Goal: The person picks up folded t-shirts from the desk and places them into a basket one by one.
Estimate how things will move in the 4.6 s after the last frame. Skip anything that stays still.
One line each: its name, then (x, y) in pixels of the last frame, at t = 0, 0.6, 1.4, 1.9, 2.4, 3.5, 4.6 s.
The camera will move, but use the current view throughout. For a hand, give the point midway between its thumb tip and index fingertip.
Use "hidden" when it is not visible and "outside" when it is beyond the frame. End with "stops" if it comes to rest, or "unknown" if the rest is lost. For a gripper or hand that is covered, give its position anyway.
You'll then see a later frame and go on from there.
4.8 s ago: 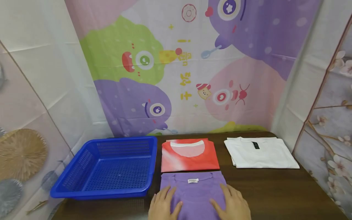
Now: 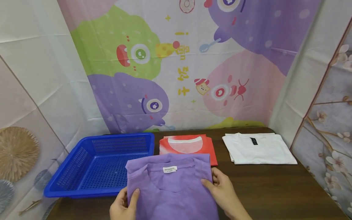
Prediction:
purple folded t-shirt: (172, 191) (147, 186) (123, 177) (107, 167) (102, 160) (94, 157) (97, 169)
left hand: (137, 183) (110, 176) (84, 167) (69, 161) (65, 152) (60, 150) (66, 169)
right hand: (199, 174) (177, 166) (158, 158) (147, 153) (141, 147) (131, 144) (134, 162)

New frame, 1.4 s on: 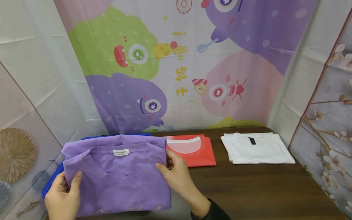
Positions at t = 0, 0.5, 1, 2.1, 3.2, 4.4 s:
purple folded t-shirt: (121, 177) (105, 168) (100, 161) (91, 158) (95, 170) (103, 169)
left hand: (82, 168) (67, 162) (63, 154) (58, 151) (64, 170) (75, 174)
right hand: (156, 158) (145, 153) (138, 148) (129, 145) (132, 163) (139, 162)

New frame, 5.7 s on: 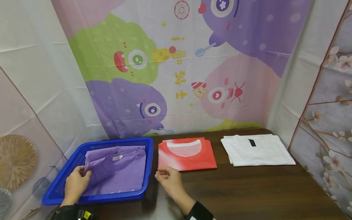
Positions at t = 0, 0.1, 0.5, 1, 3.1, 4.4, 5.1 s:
left hand: (91, 166) (91, 166) (85, 173) (102, 174) unknown
right hand: (155, 170) (156, 171) (161, 175) (165, 177) (177, 186) (181, 186) (183, 186)

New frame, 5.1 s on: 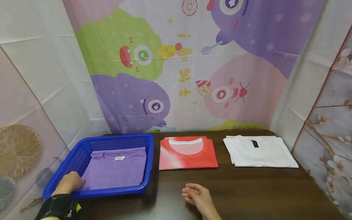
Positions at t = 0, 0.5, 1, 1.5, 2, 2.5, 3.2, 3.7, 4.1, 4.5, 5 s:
red and white folded t-shirt: (188, 153) (188, 153) (188, 153) (188, 153) (188, 153) (188, 152) (188, 153) (191, 163) (193, 169) (194, 169) (195, 178)
right hand: (184, 183) (188, 181) (195, 177) (209, 171) (213, 163) (211, 158) (213, 161) (217, 171) (218, 176) (218, 171) (218, 179)

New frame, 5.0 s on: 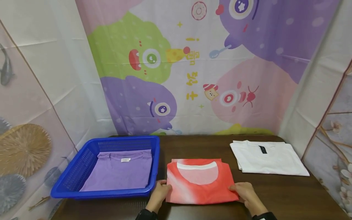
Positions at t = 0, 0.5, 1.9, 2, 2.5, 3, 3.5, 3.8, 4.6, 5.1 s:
red and white folded t-shirt: (201, 183) (202, 199) (202, 201) (202, 201) (202, 200) (201, 200) (203, 200) (202, 200) (193, 198) (181, 196)
left hand: (167, 182) (167, 201) (171, 185) (172, 184) (171, 184) (173, 183) (176, 185) (174, 187) (159, 189) (146, 186)
right hand: (224, 185) (231, 205) (223, 190) (223, 189) (222, 188) (220, 188) (221, 187) (221, 187) (216, 188) (208, 183)

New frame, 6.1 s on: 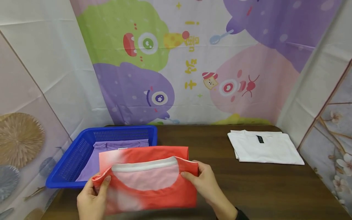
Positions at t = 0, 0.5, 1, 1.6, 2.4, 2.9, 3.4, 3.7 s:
red and white folded t-shirt: (147, 180) (135, 174) (125, 167) (110, 160) (99, 149) (99, 152) (99, 160) (99, 163)
left hand: (111, 172) (99, 165) (87, 159) (73, 150) (61, 138) (64, 142) (67, 153) (67, 158)
right hand: (180, 166) (170, 163) (162, 156) (150, 151) (139, 142) (136, 146) (135, 156) (134, 158)

